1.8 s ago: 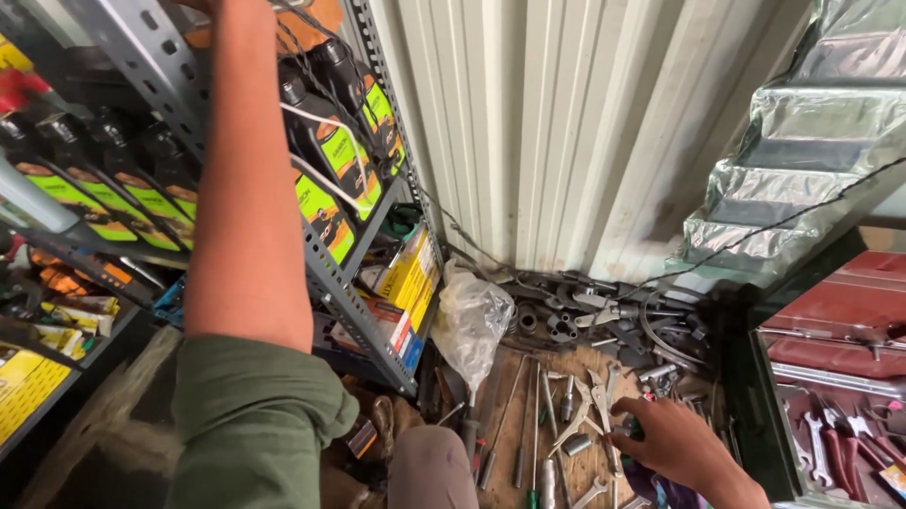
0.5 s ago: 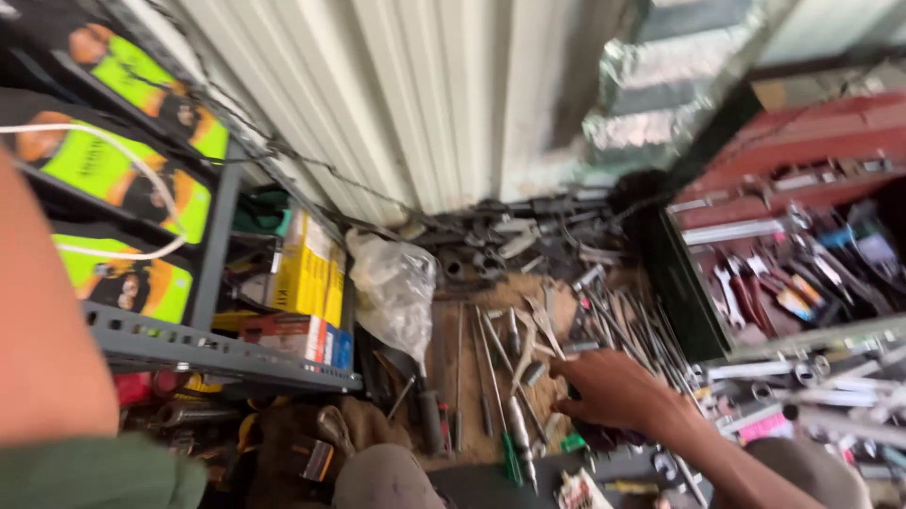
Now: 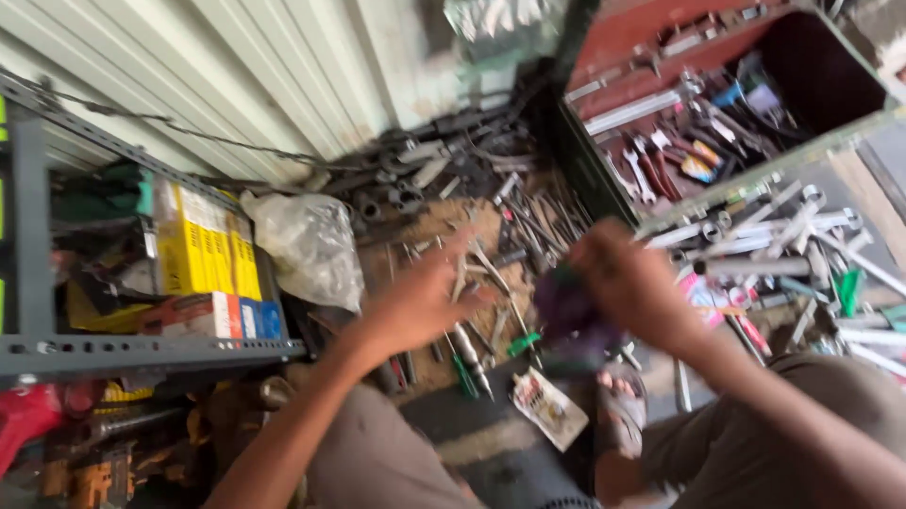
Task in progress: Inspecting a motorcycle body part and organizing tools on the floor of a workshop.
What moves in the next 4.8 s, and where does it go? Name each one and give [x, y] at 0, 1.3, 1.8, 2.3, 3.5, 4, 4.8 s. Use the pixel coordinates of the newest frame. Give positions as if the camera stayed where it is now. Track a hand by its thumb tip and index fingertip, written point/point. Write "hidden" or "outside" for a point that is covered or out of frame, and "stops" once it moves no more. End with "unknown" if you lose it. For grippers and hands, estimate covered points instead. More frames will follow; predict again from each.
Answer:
purple and green cloth: [573, 318] hidden hidden [720, 235] [754, 233] [708, 248] [716, 347]
silver locking pliers: [474, 259] [474, 259] [490, 267] [606, 280] [621, 298] stops
left hand: [487, 285]/[473, 222] [501, 304]/[478, 297] [500, 302]/[486, 308] [597, 322]/[583, 319] [534, 280]/[528, 277] [715, 254]/[705, 236] [672, 238]/[689, 223]

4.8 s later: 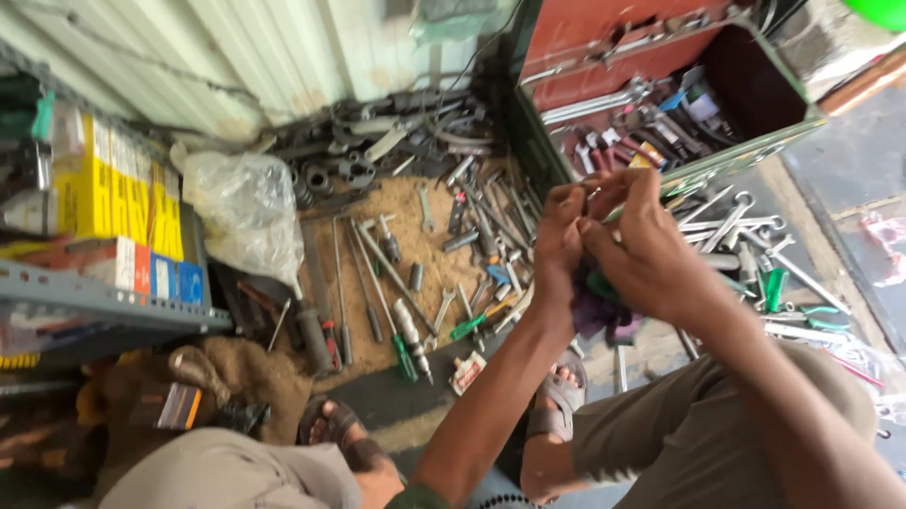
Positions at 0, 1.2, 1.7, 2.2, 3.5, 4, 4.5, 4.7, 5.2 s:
purple and green cloth: [606, 304] [532, 334] [540, 343] [549, 353] hidden hidden hidden [567, 357] [553, 329]
clear plastic bag: [243, 215] [243, 215] [243, 215] [243, 215] [216, 197] [210, 178] [242, 212] stops
hammer with dark grip: [309, 322] [309, 322] [309, 322] [309, 322] [309, 322] [309, 322] [309, 322] [309, 322] [297, 304]
left hand: [572, 196]/[591, 184] [526, 345]/[513, 346] unknown
right hand: [580, 232]/[603, 191] [718, 14]/[713, 21] [680, 10]/[671, 11] outside unknown

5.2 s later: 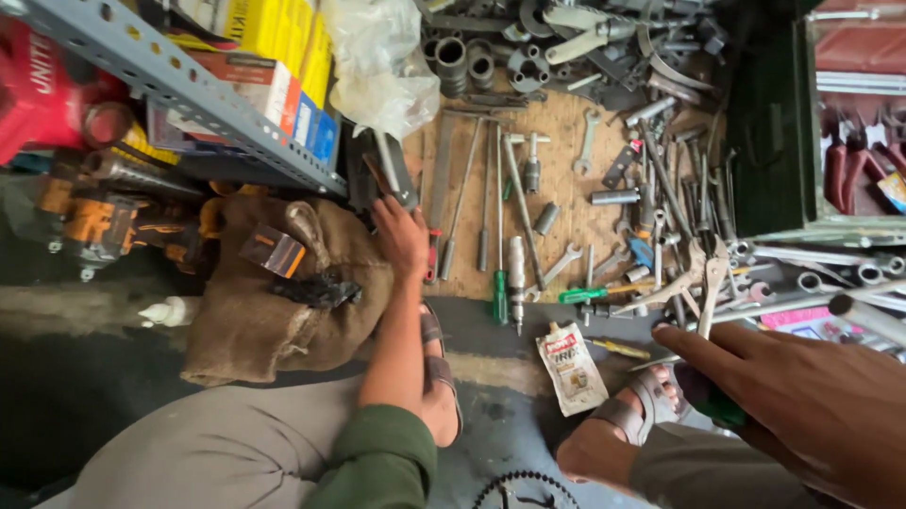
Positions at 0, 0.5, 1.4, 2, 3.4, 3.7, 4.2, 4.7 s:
purple and green cloth: [711, 396] [729, 373] [746, 366] [795, 336] [760, 302] [762, 354] [743, 324] [707, 322]
silver cylindrical impact driver: [515, 277] [515, 277] [515, 277] [527, 269] [701, 163] [663, 219] [652, 281] [636, 278]
thin T-handle socket wrench: [462, 198] [462, 198] [489, 177] [472, 194] stops
long green-handled screwdriver: [500, 243] [500, 243] [500, 243] [516, 224] [487, 249] stops
left hand: [419, 208]/[394, 202] [433, 204]/[410, 182] [496, 211]/[485, 203] [528, 232]/[516, 235] [707, 203]/[722, 182] [559, 154]/[554, 153] [352, 157]/[356, 162] [375, 161]/[358, 166]
right hand: [737, 425]/[661, 330] [735, 388]/[678, 309] [748, 390]/[693, 304] [786, 369]/[743, 266] [704, 279]/[757, 264] [696, 269]/[711, 298] [688, 336]/[710, 329] [668, 327]/[695, 325]

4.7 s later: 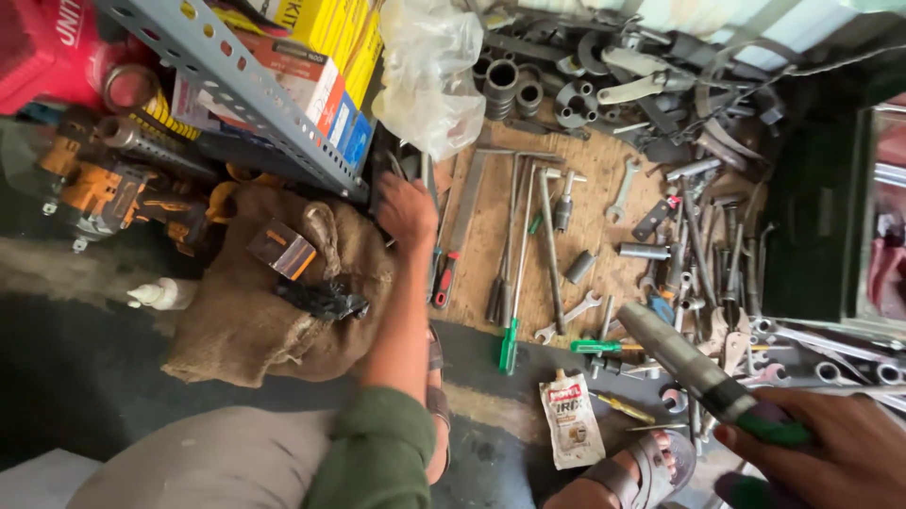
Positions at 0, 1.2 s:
purple and green cloth: [772, 438] [810, 452]
silver cylindrical impact driver: [682, 362] [725, 335]
left hand: [416, 180]/[397, 182] [727, 455]/[657, 328]
right hand: [726, 436]/[753, 436] [766, 410]/[764, 398]

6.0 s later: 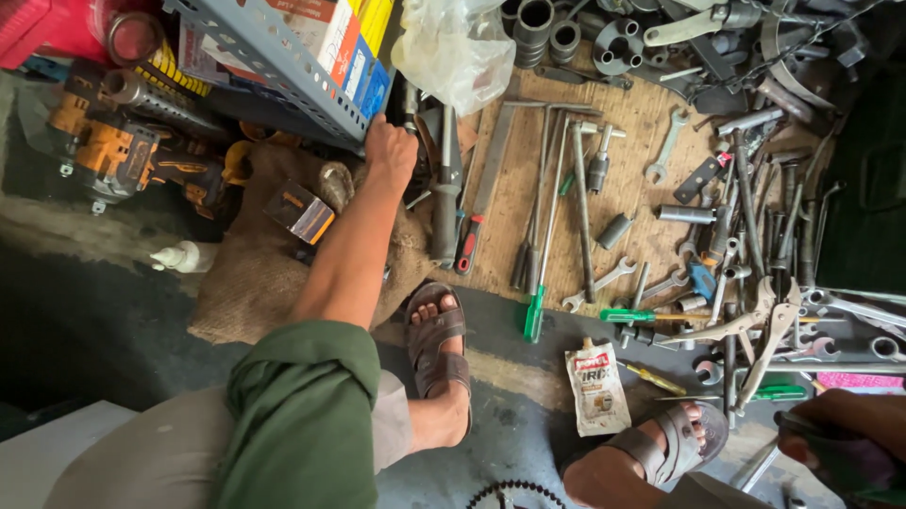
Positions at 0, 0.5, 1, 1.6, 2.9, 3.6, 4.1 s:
purple and green cloth: hidden hidden [868, 471] outside [845, 450] stops
left hand: [406, 146]/[402, 155] [405, 139]/[403, 146] [554, 168]/[531, 142] [667, 302]/[703, 284] [392, 162]/[397, 155] [399, 168]/[402, 161] [403, 173]/[406, 169]

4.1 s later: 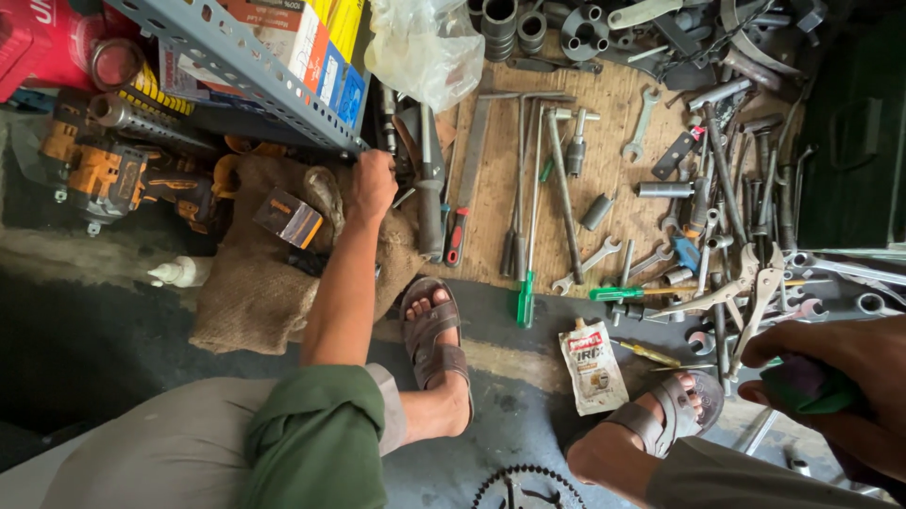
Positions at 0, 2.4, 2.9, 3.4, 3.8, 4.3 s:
purple and green cloth: [810, 385] hidden hidden hidden [533, 285] [516, 285]
silver locking pliers: [753, 287] [795, 332] [882, 484] [903, 497] [835, 414] [831, 365]
right hand: [744, 397]/[751, 359] [730, 347]/[808, 343] [844, 496]/[823, 436] [848, 497]/[847, 458] [760, 406]/[761, 386] [771, 384]/[817, 375]

